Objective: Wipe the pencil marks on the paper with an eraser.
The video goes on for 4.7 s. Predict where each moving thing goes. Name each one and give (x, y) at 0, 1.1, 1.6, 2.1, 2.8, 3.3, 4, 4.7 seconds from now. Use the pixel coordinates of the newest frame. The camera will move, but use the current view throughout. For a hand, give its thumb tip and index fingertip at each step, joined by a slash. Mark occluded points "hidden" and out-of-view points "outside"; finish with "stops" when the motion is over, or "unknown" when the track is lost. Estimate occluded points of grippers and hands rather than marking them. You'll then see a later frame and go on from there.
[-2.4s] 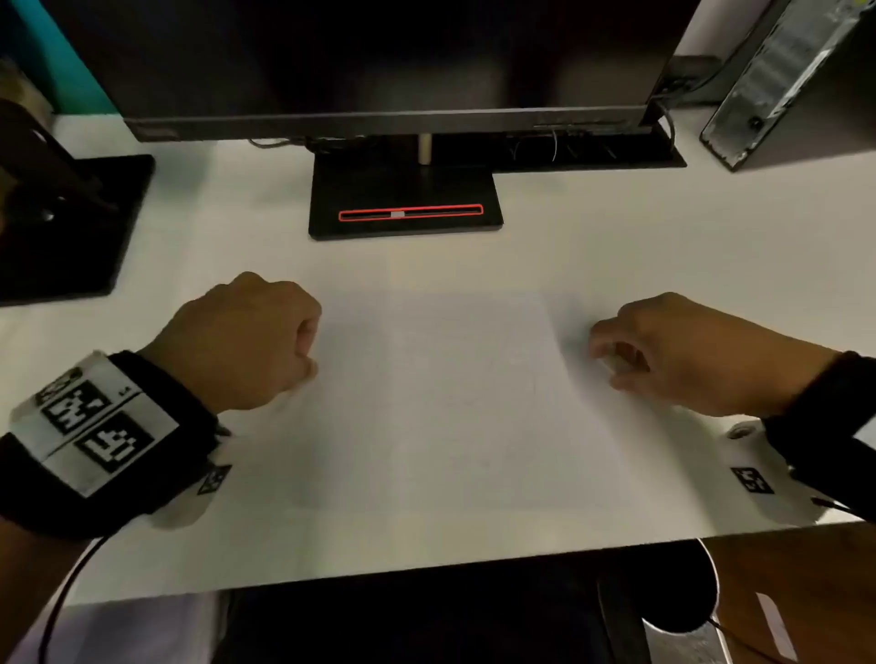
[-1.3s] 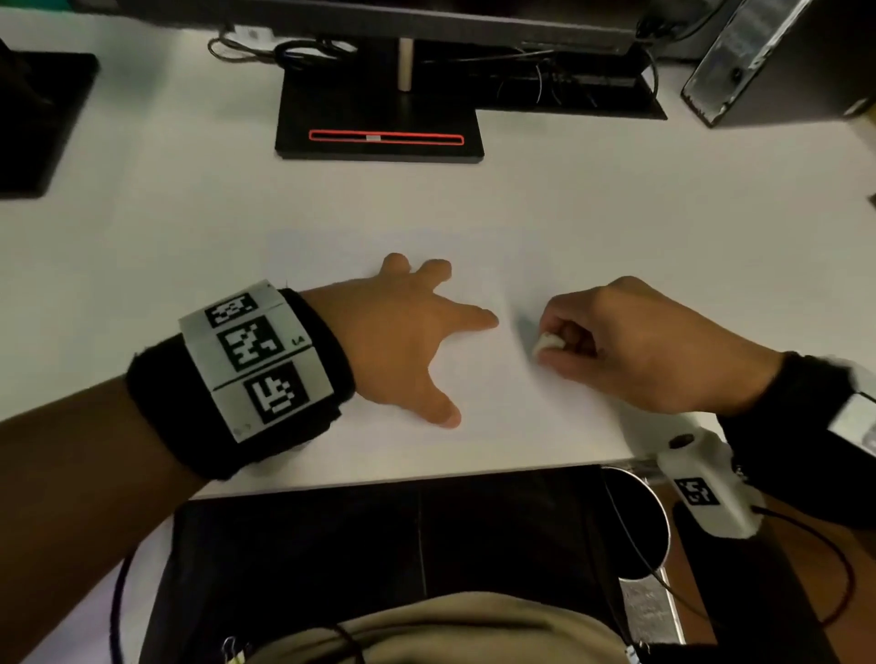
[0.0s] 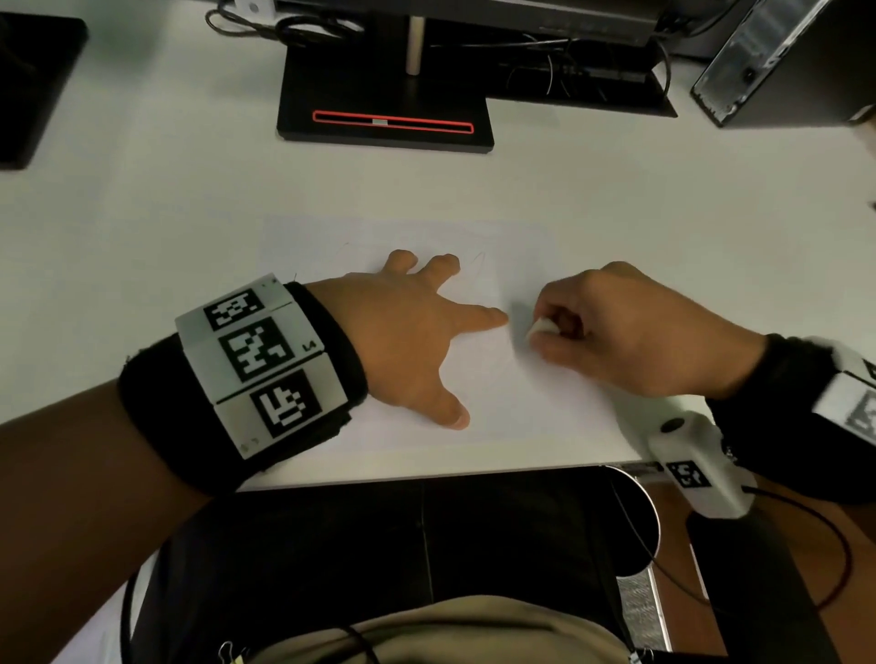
small white eraser: (542, 329) (516, 357) (509, 354) (519, 328) (498, 388) (516, 363) (512, 347) (515, 320)
left hand: (465, 420)/(504, 311) (463, 421)/(502, 313) (462, 423)/(468, 291) (461, 424)/(453, 287) stops
right hand: (536, 336)/(559, 344) (514, 362)/(545, 365) (504, 358)/(533, 363) (514, 328)/(548, 337) (492, 391)/(524, 392) (510, 365)/(539, 366) (510, 353)/(540, 350) (513, 318)/(542, 322)

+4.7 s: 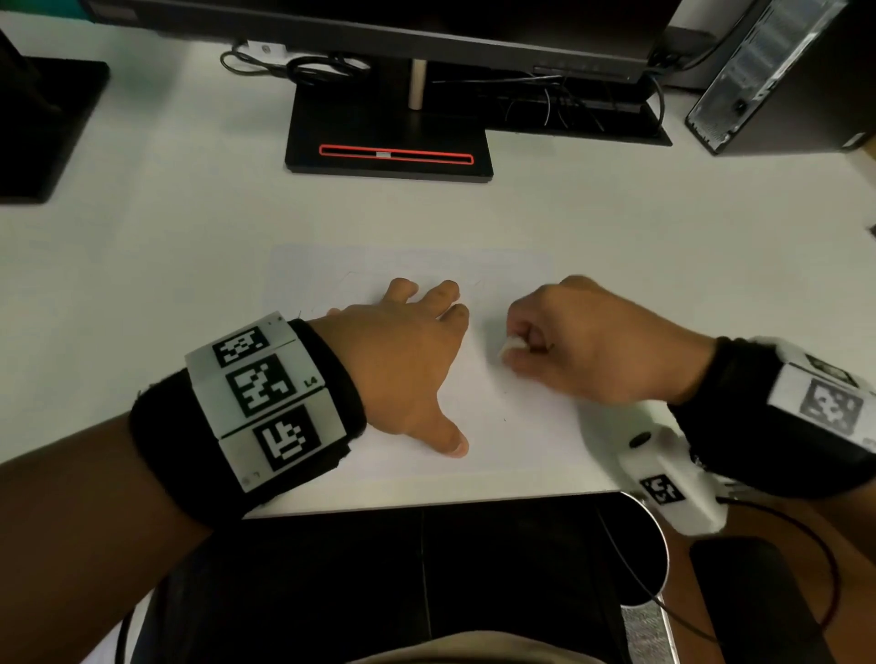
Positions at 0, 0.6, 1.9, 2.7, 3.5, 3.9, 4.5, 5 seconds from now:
right hand: (512, 345)/(540, 348) (503, 343)/(539, 346) (520, 309)/(568, 318) (502, 326)/(553, 334) (495, 316)/(543, 328) (496, 307)/(536, 321) (488, 291)/(525, 305) (479, 295)/(517, 310)

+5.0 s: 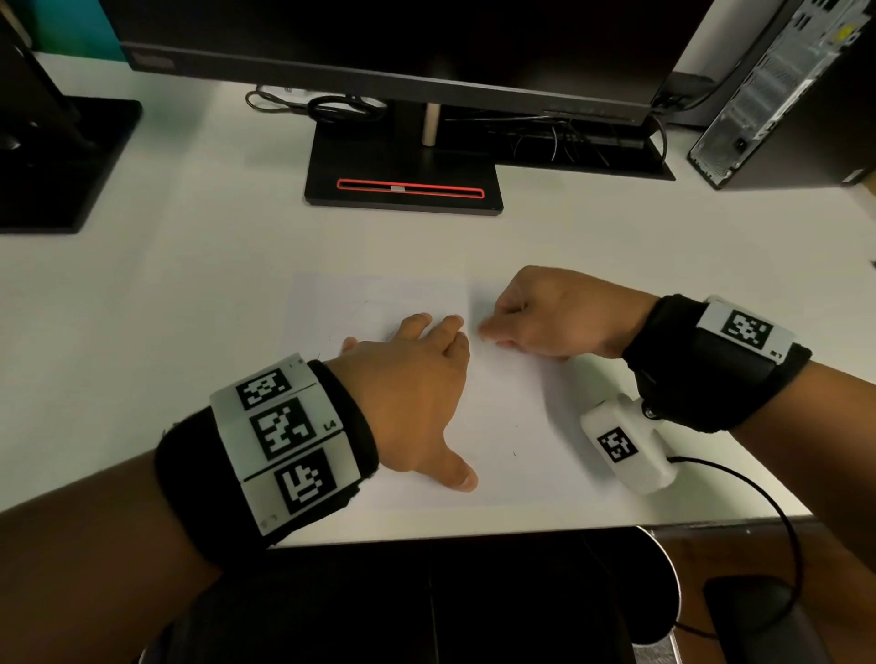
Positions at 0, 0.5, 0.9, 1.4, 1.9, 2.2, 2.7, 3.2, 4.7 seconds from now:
small white eraser: hidden hidden (477, 341) hidden hidden hidden hidden (496, 400) hidden
right hand: (490, 325)/(527, 341) (489, 300)/(527, 316) (481, 331)/(530, 342) (487, 332)/(540, 341) (499, 343)/(553, 358) (490, 348)/(545, 362) (492, 363)/(547, 372) (489, 399)/(541, 407) (486, 441)/(532, 451)

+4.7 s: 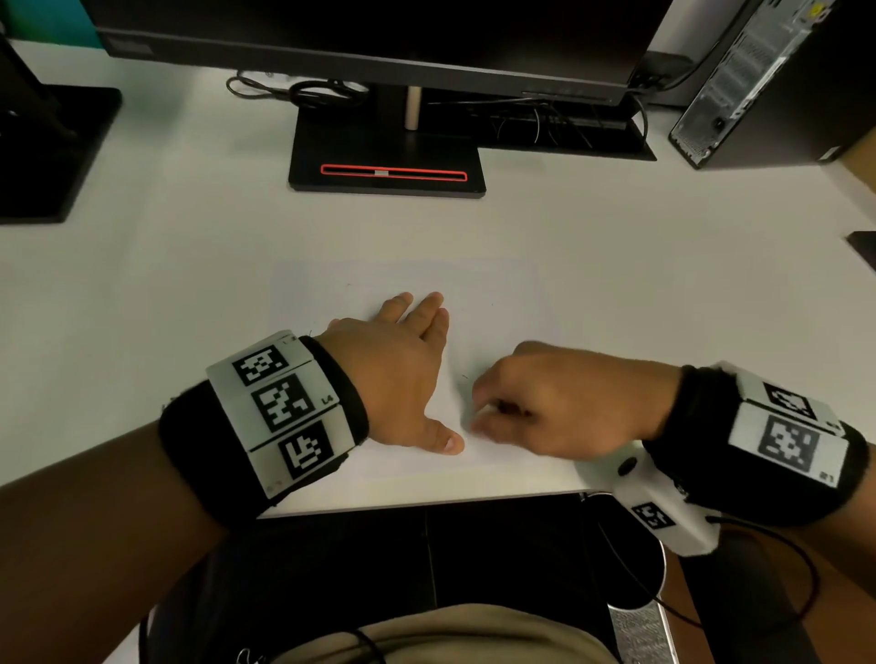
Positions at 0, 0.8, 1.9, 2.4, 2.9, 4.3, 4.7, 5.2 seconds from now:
small white eraser: hidden (489, 386) (545, 289) (580, 254) (603, 225) hidden hidden hidden
left hand: (457, 447)/(441, 314) (410, 458)/(434, 307) (407, 474)/(405, 302) (407, 476)/(405, 305) (404, 476)/(411, 304) (405, 474)/(429, 304) stops
right hand: (469, 413)/(514, 422) (475, 382)/(487, 409) (546, 288)/(532, 298) (577, 250)/(568, 261) (597, 224)/(592, 234) (514, 283)/(533, 313) (500, 290)/(524, 322) (501, 276)/(523, 311)

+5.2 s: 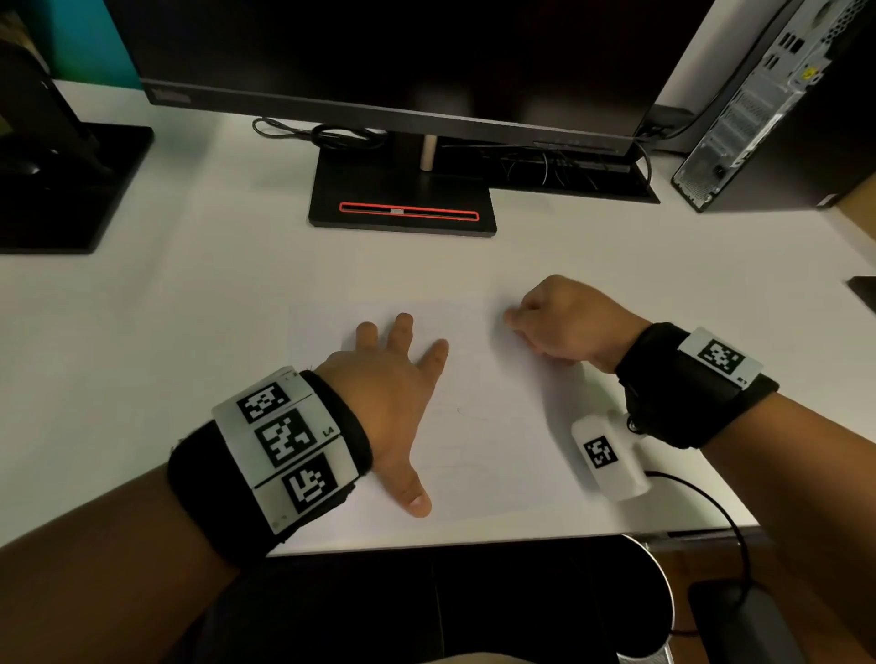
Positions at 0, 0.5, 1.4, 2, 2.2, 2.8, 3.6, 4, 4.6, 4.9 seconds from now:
left hand: (415, 513)/(440, 342) (415, 513)/(440, 342) (457, 451)/(443, 347) (456, 424)/(448, 311) (455, 424)/(448, 309) (456, 425)/(450, 306) (456, 426)/(472, 297) stops
right hand: (511, 314)/(533, 349) (522, 296)/(535, 326) (513, 306)/(524, 327) (505, 310)/(517, 345) (509, 298)/(519, 335) (489, 306)/(512, 338) (490, 305)/(510, 340) (478, 306)/(508, 340) (501, 339)/(532, 367) (517, 356)/(553, 381)

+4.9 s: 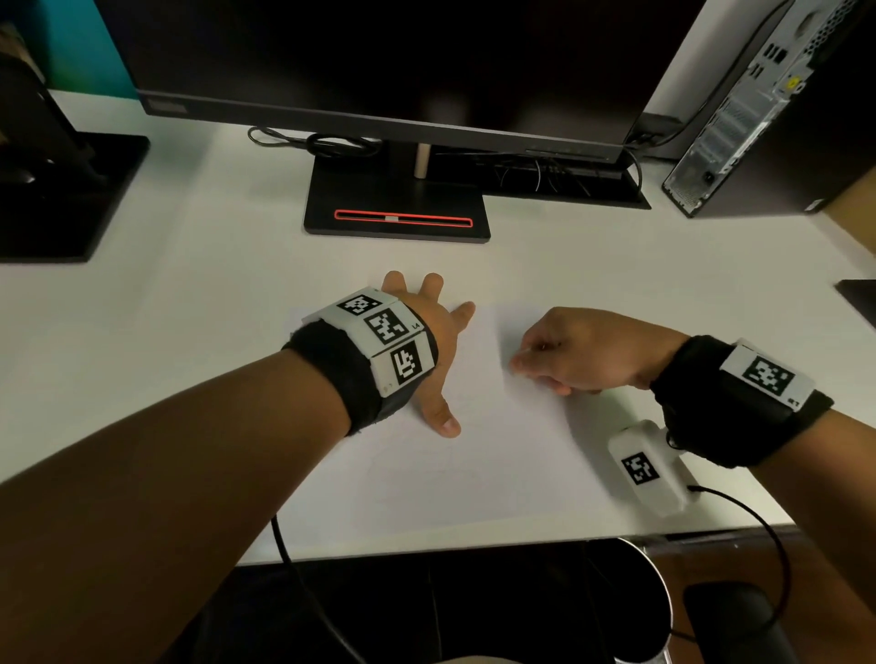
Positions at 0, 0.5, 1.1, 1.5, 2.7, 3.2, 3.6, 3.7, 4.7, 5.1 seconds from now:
small white eraser: hidden hidden (596, 293) (575, 286) hidden hidden hidden hidden hidden hidden
left hand: (447, 430)/(465, 303) (444, 431)/(465, 304) (448, 448)/(427, 307) (450, 453)/(425, 314) (446, 455)/(424, 326) (446, 452)/(419, 327) (446, 452)/(421, 327) (446, 453)/(420, 325) (446, 454)/(423, 334) (447, 450)/(416, 328)
right hand: (511, 361)/(547, 385) (531, 363)/(566, 387) (591, 289)/(587, 301) (571, 286)/(554, 295) (489, 327)/(510, 355) (468, 326)/(492, 355) (467, 331)/(492, 362) (489, 332)/(516, 359) (472, 360)/(489, 382) (489, 335)/(497, 359)

